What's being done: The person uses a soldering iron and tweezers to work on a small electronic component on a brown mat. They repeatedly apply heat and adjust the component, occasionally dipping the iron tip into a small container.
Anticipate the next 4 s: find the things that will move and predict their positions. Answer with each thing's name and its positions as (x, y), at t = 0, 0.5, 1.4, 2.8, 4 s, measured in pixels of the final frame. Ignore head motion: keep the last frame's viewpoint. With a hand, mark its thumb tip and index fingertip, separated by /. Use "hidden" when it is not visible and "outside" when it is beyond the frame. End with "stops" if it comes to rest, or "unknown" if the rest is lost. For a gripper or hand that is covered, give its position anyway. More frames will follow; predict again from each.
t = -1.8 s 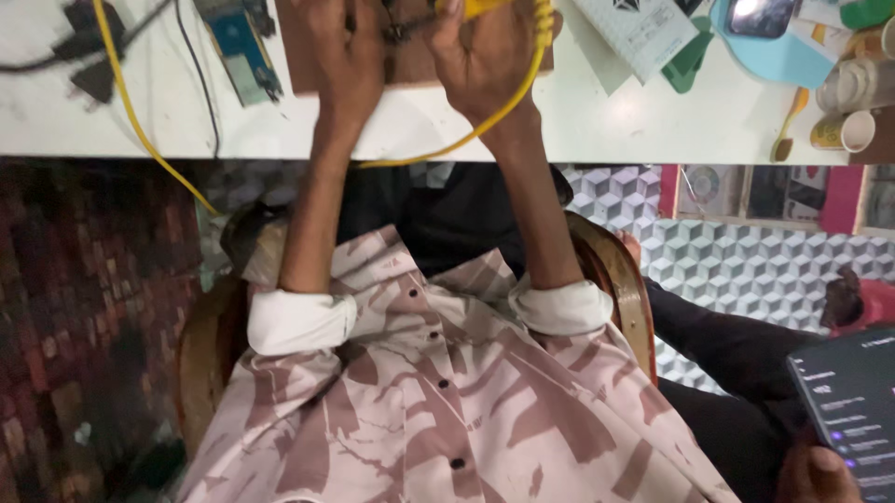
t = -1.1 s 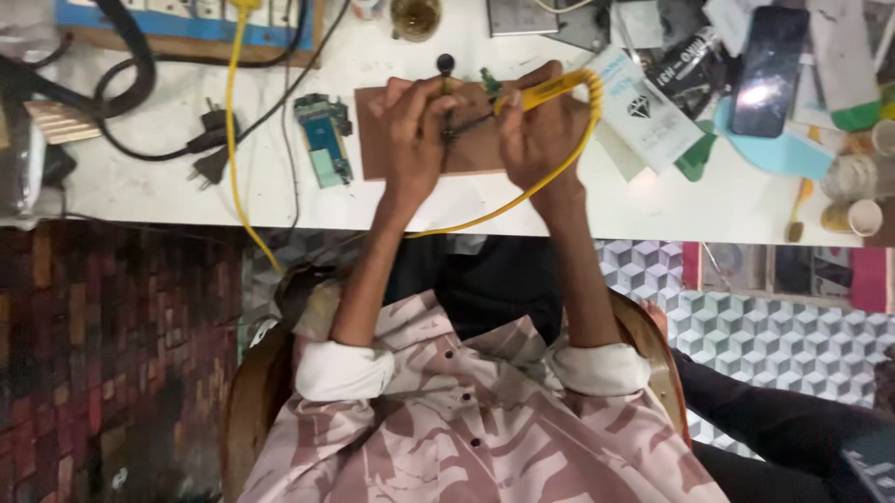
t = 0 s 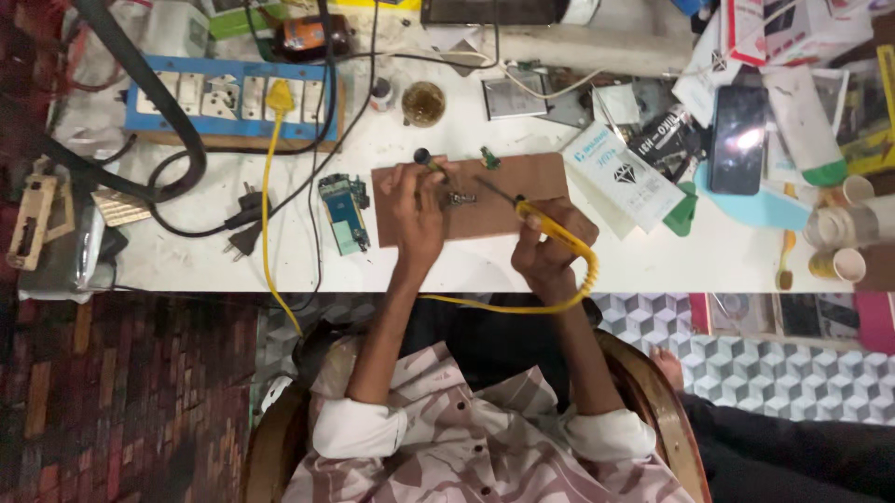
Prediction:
yellow soldering iron: (536, 215) (571, 213) (555, 217) (589, 208) (572, 208)
black and green precision screwdriver: (438, 173) (435, 173) (441, 174) (450, 147) (467, 196)
left hand: (436, 180)/(445, 172) (434, 180)/(442, 171) (437, 182)/(446, 173) (450, 141)/(461, 138) (469, 190)/(479, 182)
right hand: (535, 212)/(539, 213) (590, 228)/(586, 213) (563, 211)/(558, 208) (604, 223)/(604, 209) (584, 222)/(584, 201)

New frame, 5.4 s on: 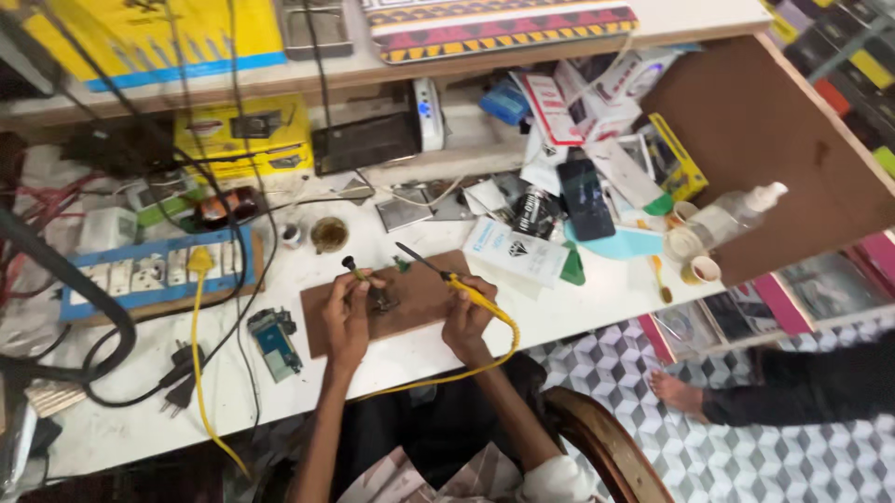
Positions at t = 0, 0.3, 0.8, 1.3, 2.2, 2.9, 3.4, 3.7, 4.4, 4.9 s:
yellow soldering iron: (463, 288) (467, 291) (475, 292) (475, 295) (475, 292) (483, 290) (477, 287) (480, 301) (494, 279) (473, 264)
black and green precision screwdriver: (365, 281) (365, 279) (357, 279) (353, 282) (362, 280) (364, 283) (363, 276) (373, 286) (359, 293) (339, 291)
left hand: (366, 283)/(371, 272) (364, 278)/(368, 269) (355, 280)/(362, 271) (353, 280)/(360, 270) (363, 282)/(369, 274) (360, 281)/(367, 275) (365, 278)/(370, 272) (372, 280)/(380, 275) (357, 296)/(367, 289) (335, 291)/(342, 283)
right hand: (465, 289)/(468, 280) (467, 293)/(472, 283) (475, 298)/(478, 289) (479, 300)/(482, 292) (481, 299)/(480, 289) (483, 297)/(483, 284) (478, 297)/(479, 287) (485, 309)/(483, 298) (508, 285)/(496, 273) (488, 260)/(471, 258)

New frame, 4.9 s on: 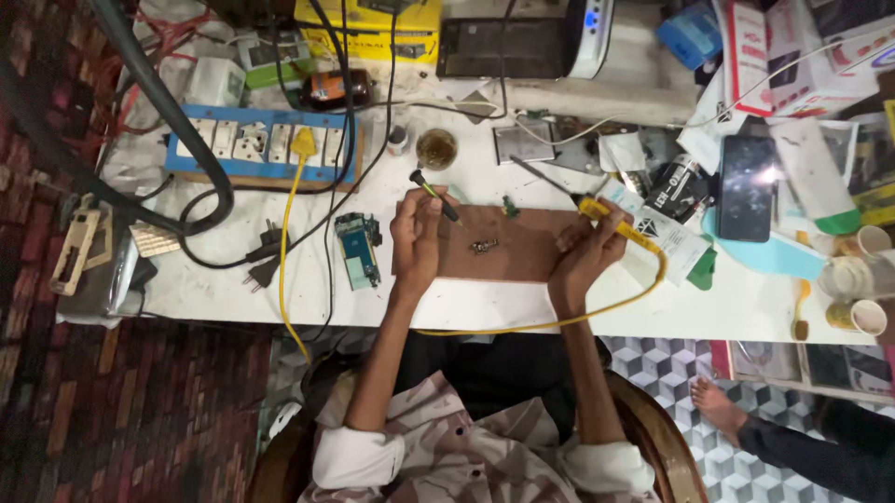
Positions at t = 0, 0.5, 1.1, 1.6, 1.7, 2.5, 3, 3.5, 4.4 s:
yellow soldering iron: (597, 211) (518, 181) (495, 189) (489, 194) (489, 197) (611, 246) (597, 240) (590, 239) (592, 246)
black and green precision screwdriver: (439, 200) (428, 204) (431, 206) (435, 207) (434, 207) (454, 216) stops
left hand: (436, 200)/(444, 191) (422, 203)/(431, 192) (426, 205)/(436, 195) (431, 206)/(440, 197) (430, 208)/(440, 197) (452, 217)/(459, 208) (458, 219)/(469, 210) (455, 225)/(468, 209) (451, 224)/(466, 203)
right hand: (619, 213)/(596, 203) (521, 189)/(510, 171) (505, 199)/(488, 177) (500, 205)/(480, 183) (498, 204)/(481, 184) (641, 241)/(611, 245) (625, 229)/(598, 238) (618, 226)/(594, 235) (622, 236)/(590, 243)

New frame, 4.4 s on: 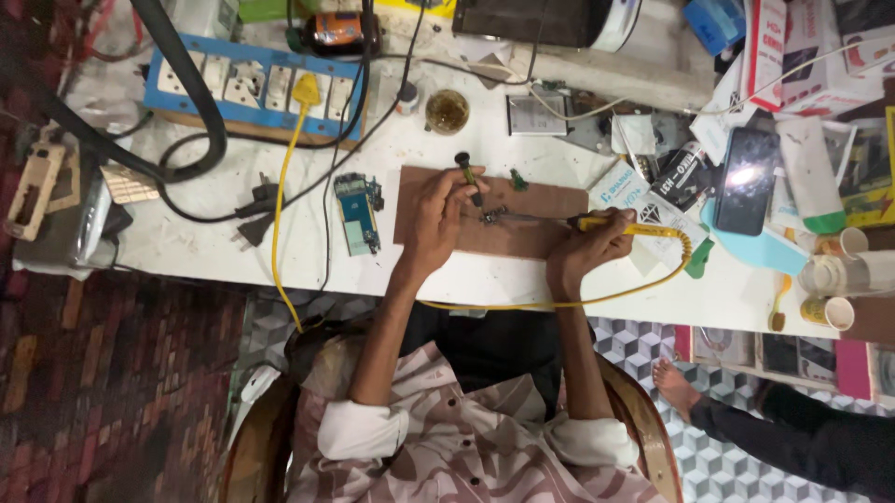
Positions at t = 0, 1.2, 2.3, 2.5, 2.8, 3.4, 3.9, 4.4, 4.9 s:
yellow soldering iron: (597, 225) (591, 219) (557, 213) (544, 222) (539, 259) (534, 264) (548, 217) (557, 221) (578, 210)
black and green precision screwdriver: (471, 183) (472, 188) (473, 187) (470, 185) (479, 192) (474, 199) (458, 179) (452, 159) (478, 166)
small dark circuit board with metal port: (494, 215) (494, 215) (494, 215) (494, 215) (493, 210) (501, 210) (506, 210) (506, 210) (515, 215)
left hand: (459, 190)/(478, 169) (462, 196)/(483, 174) (464, 197)/(484, 182) (464, 195)/(484, 175) (471, 196)/(487, 185) (472, 191)/(482, 183) (462, 187)/(469, 176) (443, 154)/(455, 143) (489, 171)/(484, 158)
right hand: (630, 218)/(595, 221) (617, 200)/(589, 212) (536, 204)/(545, 208) (523, 225)/(535, 213) (520, 254)/(533, 241) (527, 238)/(536, 245) (530, 215)/(553, 197) (533, 218)/(562, 202) (559, 204)/(584, 191)

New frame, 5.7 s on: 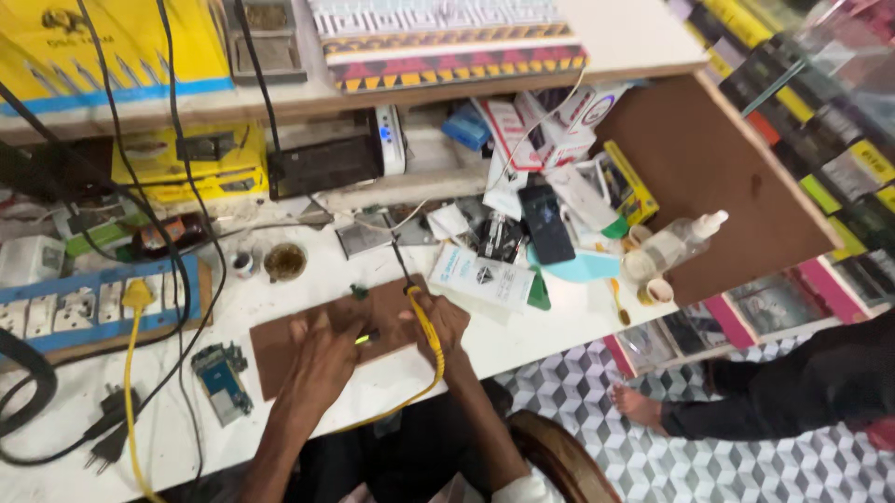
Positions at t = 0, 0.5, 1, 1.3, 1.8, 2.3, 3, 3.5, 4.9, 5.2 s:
yellow soldering iron: (418, 305) (416, 304) (420, 305) (421, 308) (420, 309) (415, 324) (390, 328) (417, 330) (354, 280) (344, 293)
black and green precision screwdriver: (361, 340) (342, 329) (346, 335) (430, 424) (513, 431) hidden hidden hidden (274, 335) (274, 336)
small dark circuit board with metal port: (369, 333) (356, 323) (349, 336) (344, 346) stops
left hand: (360, 353)/(364, 327) (355, 334)/(345, 304) (352, 336)/(346, 300) (337, 346)/(332, 320) (368, 348)/(359, 324) (371, 345)/(362, 325) (369, 342)/(362, 331) (362, 346)/(357, 341) (269, 322)/(262, 304) (250, 328)/(261, 311)
right hand: (406, 310)/(418, 290) (402, 306)/(415, 284) (415, 310)/(419, 286) (406, 316)/(419, 289) (396, 326)/(411, 306) (396, 326)/(414, 304) (383, 338)/(389, 316) (399, 333)/(413, 310) (341, 289)/(338, 272) (337, 298)/(327, 281)

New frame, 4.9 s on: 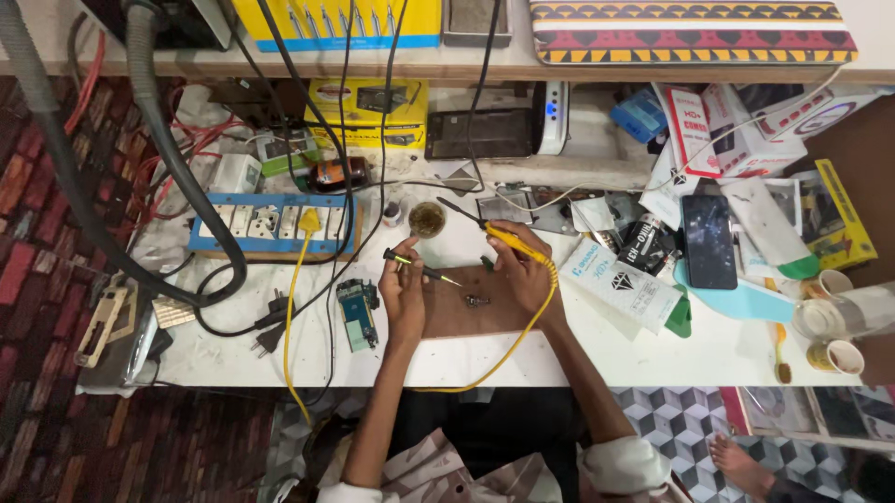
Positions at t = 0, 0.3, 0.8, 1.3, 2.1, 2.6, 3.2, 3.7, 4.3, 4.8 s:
yellow soldering iron: (503, 236) (492, 246) (481, 245) (479, 245) (586, 294) (582, 277) (576, 282) (571, 280) (566, 275) (563, 272)
black and green precision screwdriver: (420, 267) (419, 268) (422, 268) (422, 270) (436, 273) (441, 272) stops
left hand: (418, 254)/(415, 236) (402, 255)/(413, 242) (398, 256)/(412, 249) (398, 258)/(412, 251) (419, 257)/(434, 253) (427, 258)/(444, 256) (427, 259)/(443, 257) (427, 262)/(443, 262) (435, 264)/(449, 263) (439, 267)/(452, 265)
right hand: (490, 242)/(489, 225) (485, 250)/(479, 231) (485, 256)/(472, 238) (489, 259)/(467, 236) (619, 289)/(592, 292) (609, 262)/(583, 275) (601, 266)/(577, 279) (598, 262)/(572, 276) (592, 259)/(565, 276) (588, 254)/(562, 272)

